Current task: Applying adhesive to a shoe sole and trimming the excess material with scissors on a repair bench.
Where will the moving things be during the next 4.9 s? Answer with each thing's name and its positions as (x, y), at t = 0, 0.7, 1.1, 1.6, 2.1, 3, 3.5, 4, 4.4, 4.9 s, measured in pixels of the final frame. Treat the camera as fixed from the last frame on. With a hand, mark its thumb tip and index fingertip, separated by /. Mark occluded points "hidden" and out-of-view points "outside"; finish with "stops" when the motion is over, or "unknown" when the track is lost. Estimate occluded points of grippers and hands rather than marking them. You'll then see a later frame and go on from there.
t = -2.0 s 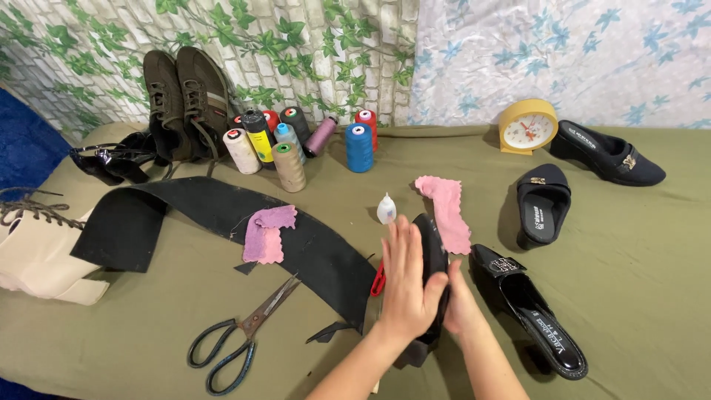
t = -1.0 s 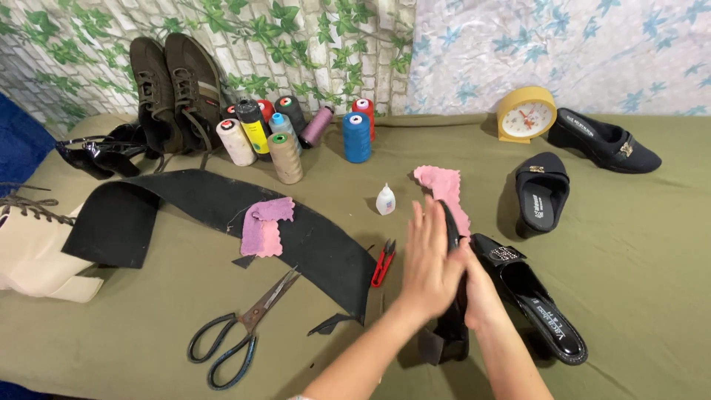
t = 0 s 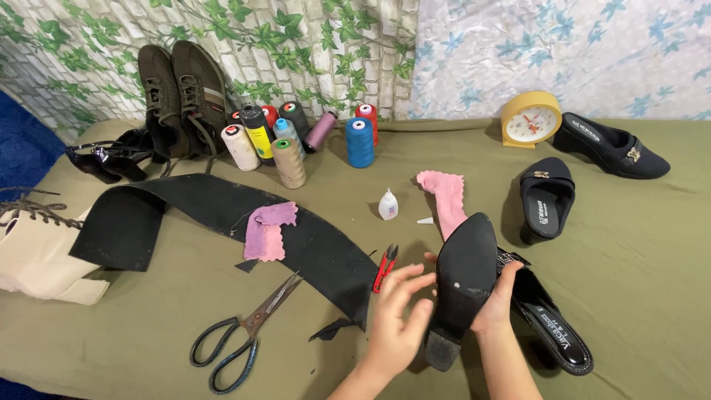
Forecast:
black patent heeled mule: (461, 289) (461, 293) (457, 293) (441, 296) (459, 295) (466, 293) (462, 292) (458, 294) (446, 302) (448, 303)
left hand: (426, 300)/(433, 279) (431, 328)/(414, 321) (472, 291)/(444, 231) (453, 302)/(433, 255) (492, 314)/(453, 250) (499, 300)/(461, 236) (497, 317)/(451, 243) (463, 296)/(455, 258) (447, 242)/(454, 235) (450, 235)/(454, 233)
right hand: (519, 263)/(445, 248) (503, 277)/(444, 257) (469, 307)/(452, 254) (449, 277)/(438, 249) (464, 268)/(455, 246) (473, 262)/(465, 244) (468, 256)/(460, 241) (477, 253)/(468, 239) (464, 259)/(449, 252) (455, 253)/(442, 249)

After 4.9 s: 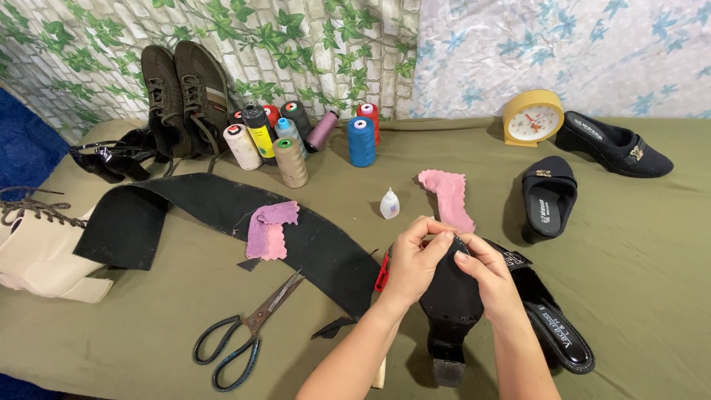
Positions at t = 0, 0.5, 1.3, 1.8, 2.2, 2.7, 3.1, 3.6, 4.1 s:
black patent heeled mule: (450, 302) (443, 290) (439, 288) (444, 304) (451, 315) (467, 321) (458, 313) (454, 306) (452, 296)
left hand: (452, 234)/(456, 232) (427, 219)/(434, 220) (417, 215)/(417, 227) (429, 237)/(445, 228) (452, 281)/(463, 264) (483, 302)/(476, 253) (479, 289)/(467, 245) (474, 274)/(463, 230) (426, 266)/(408, 236)
right hand: (457, 252)/(445, 248) (443, 305)/(462, 251) (445, 291)/(435, 278) (461, 307)/(432, 304) (472, 320)/(437, 325) (470, 317)/(447, 313) (485, 277)/(461, 250) (466, 249)/(443, 213) (466, 234)/(445, 233)

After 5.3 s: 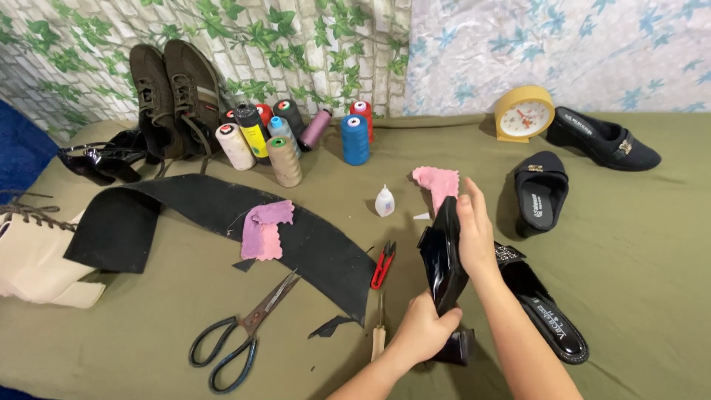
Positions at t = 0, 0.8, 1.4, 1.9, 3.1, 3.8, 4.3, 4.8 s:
black patent heeled mule: (444, 276) (447, 239) (475, 250) (448, 257) (453, 244) (456, 247) (452, 246) (436, 249)
left hand: (455, 310)/(446, 313) (439, 268)/(442, 262) (332, 340)/(323, 315) (305, 304)/(305, 284) (409, 289)/(411, 278) (411, 302)/(418, 290) (319, 334)/(332, 324) (432, 274)/(398, 232)
right hand: (465, 196)/(466, 179) (475, 165)/(468, 176) (505, 179)/(500, 190) (469, 190)/(466, 202) (473, 176)/(474, 185) (489, 181)/(474, 191) (484, 181)/(470, 190) (458, 179)/(440, 183)

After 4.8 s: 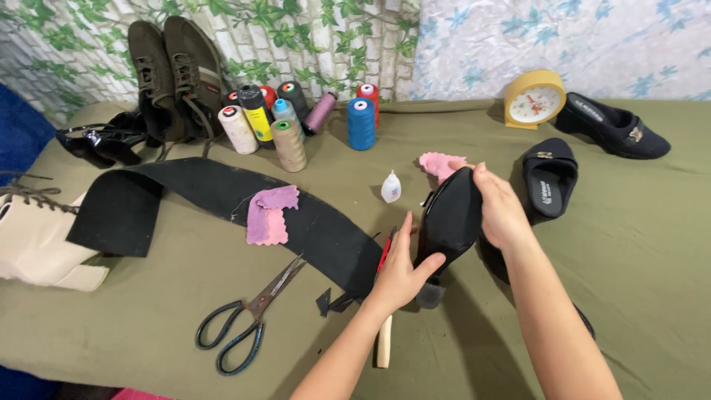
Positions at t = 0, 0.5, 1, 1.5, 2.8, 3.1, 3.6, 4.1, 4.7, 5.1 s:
black patent heeled mule: (447, 231) (446, 239) (443, 230) (449, 245) (455, 276) (461, 279) (459, 283) (463, 284) (437, 281) (429, 278)
small white glue bottle: (391, 188) (391, 188) (391, 188) (391, 188) (391, 188) (391, 188) (391, 188) (389, 187) (327, 282) (325, 271)
wooden-handled awl: (384, 337) (384, 337) (384, 337) (384, 337) (384, 337) (385, 315) (358, 318) stops
left hand: (443, 256)/(408, 214) (444, 224)/(434, 198) (448, 238)/(416, 202) (441, 231)/(408, 194) (378, 304)/(368, 305) (374, 337)/(377, 304) (370, 251)/(364, 226) (395, 194)/(384, 188) (327, 290)/(327, 276) (319, 274)/(319, 261)
right hand: (472, 160)/(452, 164) (481, 166)/(458, 163) (426, 270)/(444, 238) (440, 271)/(439, 234) (474, 222)/(451, 231) (488, 230)/(456, 235) (491, 232)/(456, 238) (489, 237)/(467, 240) (453, 235)/(444, 213) (443, 229)/(437, 209)

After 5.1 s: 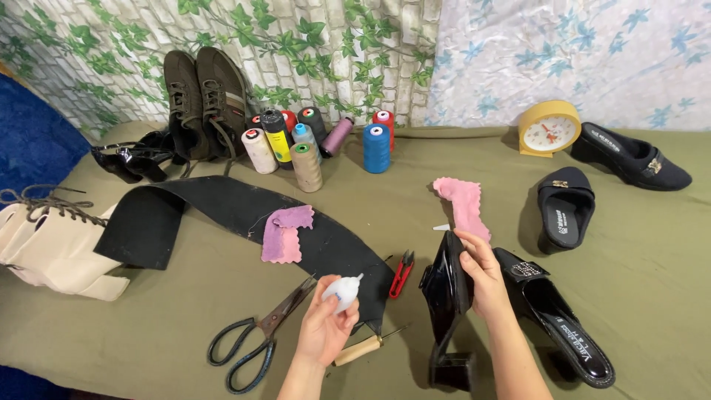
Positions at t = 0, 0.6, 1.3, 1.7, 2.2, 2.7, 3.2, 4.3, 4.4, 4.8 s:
small white glue bottle: (342, 292) (393, 274) (419, 238) (431, 223) (431, 220) (430, 223) (429, 230) (422, 267) (422, 268) (422, 274)
left hand: (337, 296)/(337, 282) (387, 273)/(389, 261) (416, 237)/(410, 215) (432, 221)/(422, 195) (436, 221)/(423, 191) (433, 224)/(419, 194) (432, 232)/(420, 199) (428, 269)/(416, 231) (425, 270)/(412, 232) (428, 278)/(418, 243)
right hand: (462, 255)/(456, 235) (478, 254)/(477, 232) (476, 261)/(476, 234) (477, 263)/(477, 236) (477, 263)/(477, 236) (476, 264)/(476, 237) (475, 263)/(476, 238) (477, 255)/(479, 231) stops

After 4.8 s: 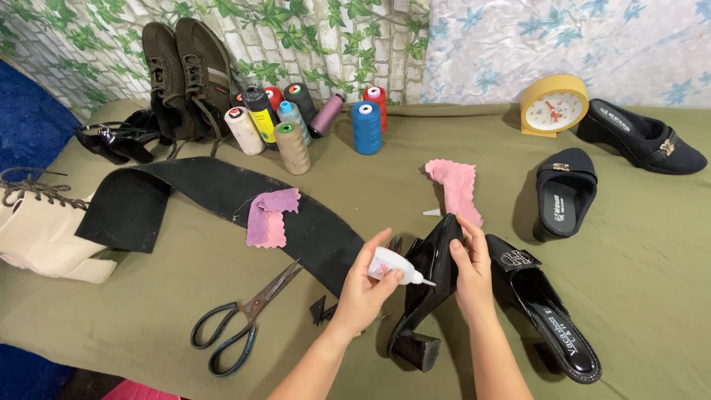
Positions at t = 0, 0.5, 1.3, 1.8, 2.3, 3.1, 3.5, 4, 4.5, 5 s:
black patent heeled mule: (427, 289) (429, 288) (426, 289) (426, 292) (432, 293) (410, 297) (390, 303) (392, 313) (390, 309) (392, 304)
small white glue bottle: (394, 267) (392, 265) (396, 238) (406, 209) (376, 235) (353, 272) (339, 266) (356, 266) (356, 267) (362, 267)
left hand: (399, 271)/(393, 233) (396, 268)/(386, 232) (399, 243)/(385, 206) (408, 212)/(393, 178) (378, 236)/(364, 207) (352, 274)/(342, 242) (343, 275)/(322, 232) (362, 275)/(342, 233) (364, 277)/(342, 235) (369, 275)/(349, 237)
right hand: (454, 242)/(457, 220) (454, 239)/(459, 220) (452, 245)/(458, 219) (452, 248)/(458, 218) (460, 251)/(470, 219) (436, 278)/(453, 223) (391, 291)/(415, 233) (392, 301)/(423, 236) (387, 294)/(429, 233) (396, 279)/(439, 228)

